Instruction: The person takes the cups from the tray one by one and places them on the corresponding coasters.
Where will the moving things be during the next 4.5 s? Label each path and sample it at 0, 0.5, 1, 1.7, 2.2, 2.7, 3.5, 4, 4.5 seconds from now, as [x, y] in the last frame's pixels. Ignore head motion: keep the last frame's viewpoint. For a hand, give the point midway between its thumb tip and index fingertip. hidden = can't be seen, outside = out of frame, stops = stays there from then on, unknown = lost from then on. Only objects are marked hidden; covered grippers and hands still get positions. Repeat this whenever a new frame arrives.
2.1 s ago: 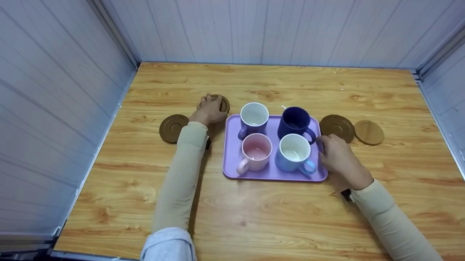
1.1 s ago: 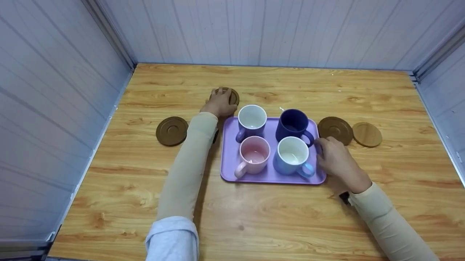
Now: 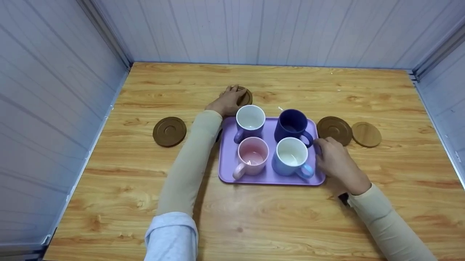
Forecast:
left hand: [246, 97] [245, 95] [224, 81] [218, 103] [222, 132] [223, 141] stops
right hand: [313, 147] [314, 146] [313, 147] [313, 146] [313, 146] [313, 146] [313, 146] [315, 146] [333, 136]

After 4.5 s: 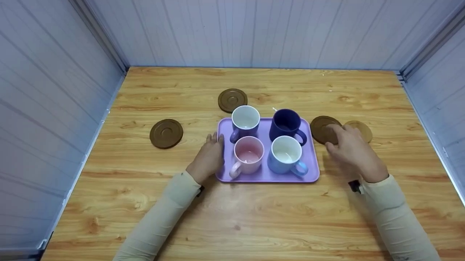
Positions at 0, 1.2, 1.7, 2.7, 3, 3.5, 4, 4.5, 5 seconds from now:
dark brown round coaster: [327, 130] [327, 130] [326, 128] [325, 121] [323, 116] [320, 109] [313, 102] [302, 99] [294, 98]
right hand: [325, 134] [318, 125] [314, 128] [313, 120] [312, 114] [309, 105] [303, 98] [293, 96] [288, 96]

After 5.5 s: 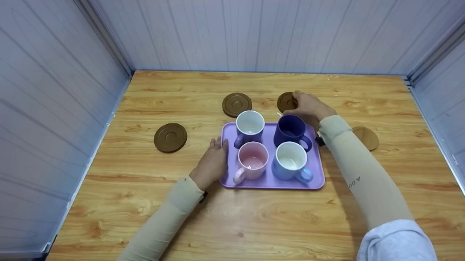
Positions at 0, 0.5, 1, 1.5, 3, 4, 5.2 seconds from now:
right hand: [286, 101] [287, 100] [302, 92] [315, 97] [312, 141] [311, 146] [312, 148]

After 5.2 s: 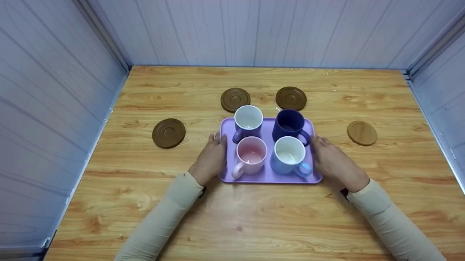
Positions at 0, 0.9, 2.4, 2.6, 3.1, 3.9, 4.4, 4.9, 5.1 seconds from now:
dark brown round coaster: [169, 133] [169, 133] [169, 133] [170, 132] [170, 132] [180, 127] [188, 121] [191, 113] [190, 110]
left hand: [221, 141] [224, 137] [180, 120] [181, 121] [180, 123] [191, 120] [198, 116] [200, 108] [199, 104]

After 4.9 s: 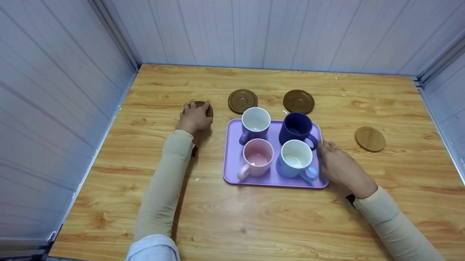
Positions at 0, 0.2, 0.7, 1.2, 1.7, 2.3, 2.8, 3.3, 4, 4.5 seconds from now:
dark brown round coaster: [198, 113] [198, 110] [197, 106] [197, 103] stops
left hand: [207, 108] [206, 105] [205, 100] [205, 98] [204, 97] [203, 96] [203, 85] [204, 84] [222, 120] [228, 138]

